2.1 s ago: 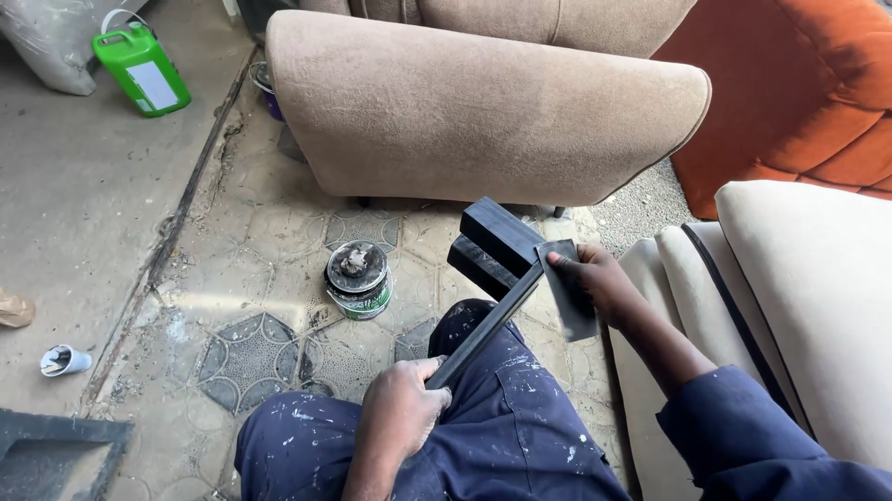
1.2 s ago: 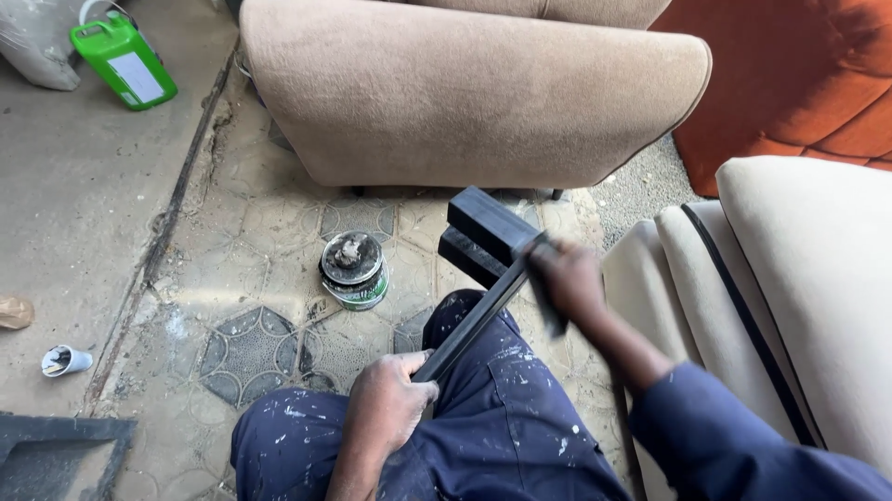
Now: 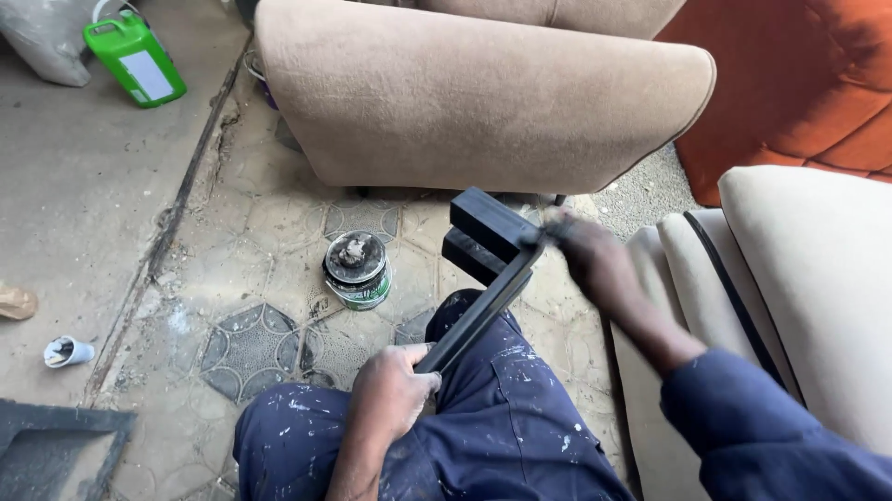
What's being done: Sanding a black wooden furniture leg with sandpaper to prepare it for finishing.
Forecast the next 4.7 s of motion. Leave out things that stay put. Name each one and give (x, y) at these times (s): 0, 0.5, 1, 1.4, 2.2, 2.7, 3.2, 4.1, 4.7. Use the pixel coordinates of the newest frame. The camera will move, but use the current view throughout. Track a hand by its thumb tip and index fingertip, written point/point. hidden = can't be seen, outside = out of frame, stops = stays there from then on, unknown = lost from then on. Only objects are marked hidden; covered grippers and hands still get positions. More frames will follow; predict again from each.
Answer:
black wooden furniture leg: (482, 309) (463, 311) (430, 365) (420, 374) (417, 363) (412, 374) (423, 372) stops
folded grey sandpaper: (555, 232) (461, 329) (474, 302) (494, 294) (431, 382) (538, 238) (527, 315) (480, 368) (519, 257)
left hand: (426, 381)/(440, 351) (422, 376)/(428, 379) (375, 428)/(383, 434) (361, 427)/(376, 436) (366, 425)/(371, 435) (354, 433)/(370, 445) (367, 429)/(380, 436) (372, 420)/(378, 428) (363, 427)/(373, 435)
right hand: (552, 249)/(536, 234) (474, 341)/(451, 330) (474, 330)/(449, 314) (497, 321)/(466, 303) (457, 379)/(425, 358) (549, 258)/(530, 247) (490, 294)/(501, 299) (439, 344)/(461, 350) (513, 288)/(493, 268)

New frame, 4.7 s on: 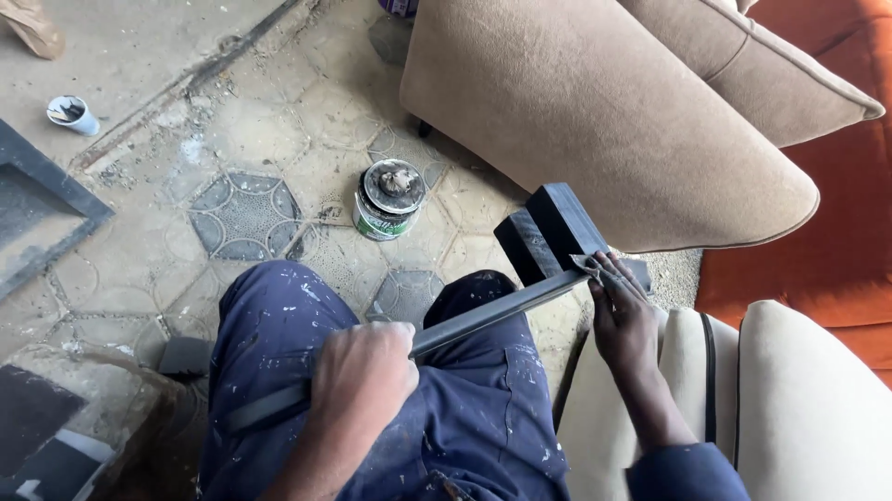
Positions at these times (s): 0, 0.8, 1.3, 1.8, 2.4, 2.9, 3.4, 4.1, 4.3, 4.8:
black wooden furniture leg: (467, 324) (471, 309) (458, 344) (470, 347) (469, 346) (490, 360) (452, 336) (460, 333) (456, 326) (480, 318)
folded grey sandpaper: (610, 273) (551, 277) (505, 311) (563, 265) (503, 338) (475, 401) (410, 377) (392, 365) (422, 367) (531, 334)
left hand: (388, 348)/(394, 361) (416, 347)/(408, 344) (423, 324)/(417, 333) (428, 292)/(416, 298) (428, 276)/(422, 299) (412, 294)/(410, 295) (341, 324)/(329, 316) (357, 340)/(348, 331) (401, 377)/(386, 323) (453, 374)/(440, 314)
right hand: (585, 297)/(579, 269) (527, 309)/(544, 266) (501, 350)/(505, 306) (534, 286)/(540, 256) (526, 361)/(515, 325) (472, 442)/(457, 408) (421, 407)/(404, 416) (389, 407)/(392, 364) (436, 389)/(438, 373) (547, 337)/(549, 336)

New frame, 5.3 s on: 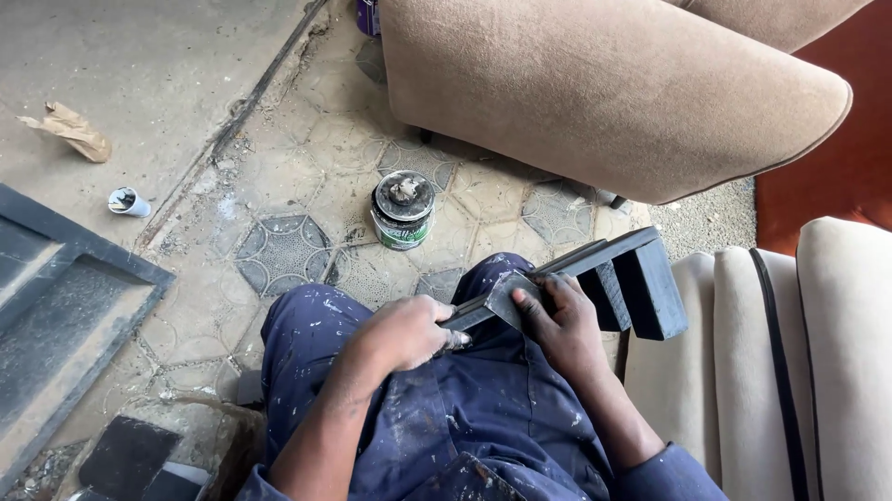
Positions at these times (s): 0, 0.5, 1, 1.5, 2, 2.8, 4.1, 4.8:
black wooden furniture leg: (523, 285) (514, 284) (500, 282) (495, 284) (517, 266) (496, 292) (483, 297) (453, 245)
folded grey sandpaper: (513, 298) (636, 237) (571, 254) (562, 242) (481, 295) (445, 330) (537, 271) (523, 259)
left hand: (459, 345)/(454, 322) (459, 323)/(442, 325) (438, 335)/(430, 325) (433, 334)/(423, 332) (428, 340)/(421, 339) (387, 365)/(388, 375) (451, 348)/(423, 340) (444, 308)/(452, 337)
right hand: (514, 294)/(527, 290) (645, 239)/(654, 232) (561, 275)/(557, 252) (528, 268)/(512, 249) (476, 323)/(452, 309) (435, 367)/(412, 343) (508, 307)/(509, 287) (527, 234)/(524, 239)

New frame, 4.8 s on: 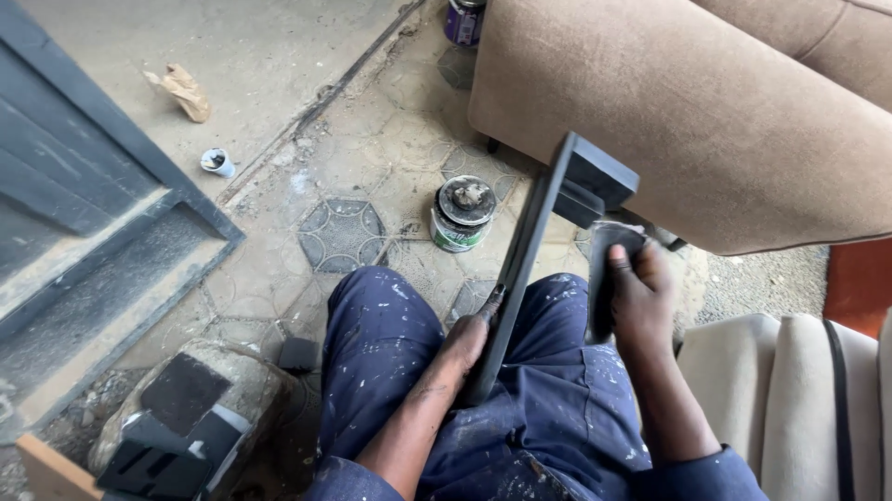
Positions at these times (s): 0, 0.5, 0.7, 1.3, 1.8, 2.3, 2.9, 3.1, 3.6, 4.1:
black wooden furniture leg: (527, 250) (451, 240) (443, 245) (560, 269) (582, 280) (561, 282) (560, 298) (576, 309) (578, 298) (599, 307)
folded grey sandpaper: (608, 276) (473, 248) (456, 239) (608, 261) (522, 332) (585, 274) (592, 275) (582, 296) (574, 296) (516, 358)
left hand: (509, 310)/(507, 340) (455, 292)/(459, 326) (447, 295)/(464, 331) (522, 322)/(520, 363) (531, 311)/(532, 347) (521, 312)/(524, 343) (526, 326)/(528, 347) (536, 333)/(532, 354) (522, 326)/(525, 363) (511, 336)/(511, 354)
right hand: (616, 251)/(612, 255) (462, 237)/(481, 257) (463, 248)/(485, 241) (613, 223)/(615, 233) (532, 359)/(501, 335) (562, 320)/(556, 306) (585, 309)/(567, 283) (563, 332)/(550, 307) (551, 322)/(546, 297) (518, 399)/(496, 363)

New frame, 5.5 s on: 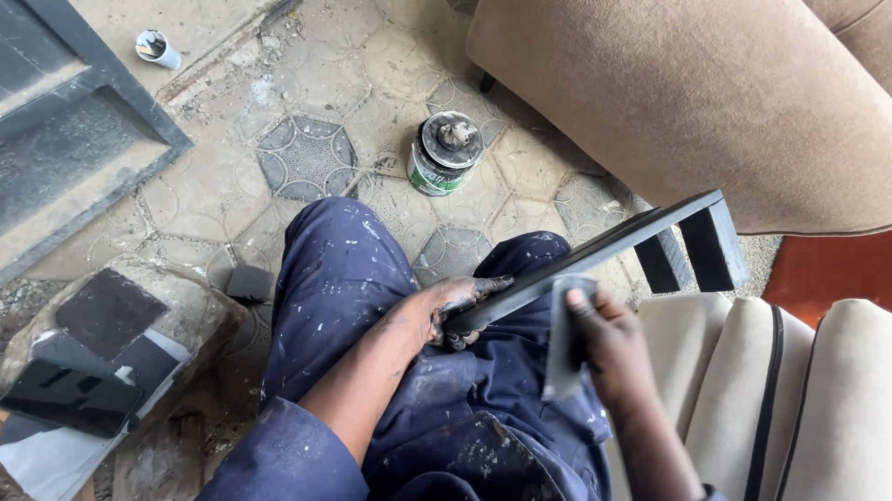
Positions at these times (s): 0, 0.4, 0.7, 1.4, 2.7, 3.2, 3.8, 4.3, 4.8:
black wooden furniture leg: (585, 259) (588, 255) (588, 257) (594, 257) (590, 260) (576, 257) (555, 249) (564, 250) (557, 252)
folded grey sandpaper: (566, 337) (525, 347) (529, 347) (598, 304) (606, 262) (517, 301) (647, 243) (545, 275) (655, 232)
left hand: (508, 278)/(485, 307) (506, 279)/(480, 303) (505, 282)/(487, 306) (504, 282)/(482, 307) (515, 281)/(500, 296) (484, 296)/(489, 300) (475, 280)/(478, 279) (505, 232)/(486, 270) (504, 236)/(485, 263)
right hand: (577, 299)/(577, 303) (526, 307)/(533, 314) (528, 302)/(532, 319) (578, 275)/(584, 292) (566, 287)/(579, 287) (505, 317)/(519, 317) (613, 253)/(610, 240) (551, 294)/(536, 261) (653, 252)/(649, 229)

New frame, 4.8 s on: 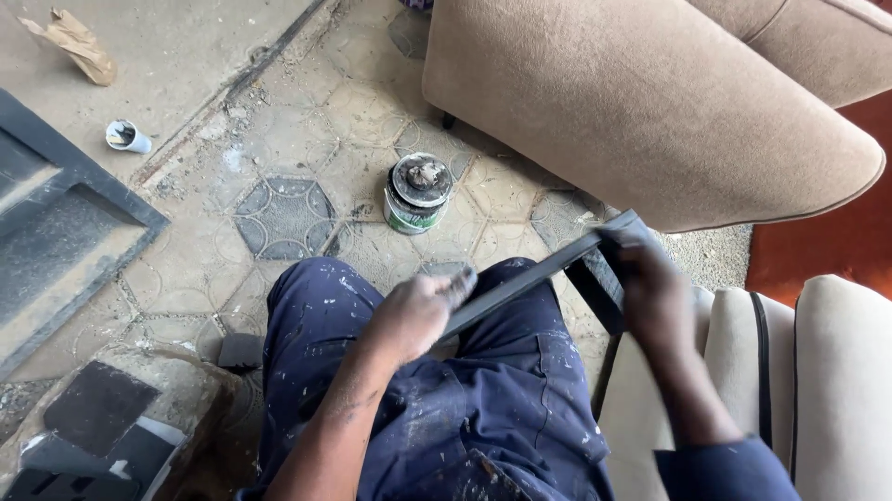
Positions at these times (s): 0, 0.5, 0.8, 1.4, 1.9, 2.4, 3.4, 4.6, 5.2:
black wooden furniture leg: (519, 287) (531, 288) (529, 287) (543, 282) (542, 276) (550, 275) (534, 267) (536, 267) (506, 285)
folded grey sandpaper: (616, 248) (592, 307) (546, 342) (556, 342) (519, 370) (527, 353) (673, 233) (637, 217) (570, 254)
left hand: (462, 281)/(453, 304) (477, 319)/(478, 320) (469, 314)/(467, 333) (478, 344)/(476, 315) (469, 340)/(474, 310) (473, 343)/(476, 313) (467, 326)/(462, 327) (464, 327)/(461, 328) (452, 281)/(447, 295)
right hand: (618, 267)/(610, 246) (588, 264)/(592, 284) (529, 289)/(541, 312) (543, 283)/(557, 306) (500, 327)/(512, 345) (523, 298)/(529, 315) (658, 219)/(667, 216) (616, 235)/(609, 233) (557, 285)/(544, 281)

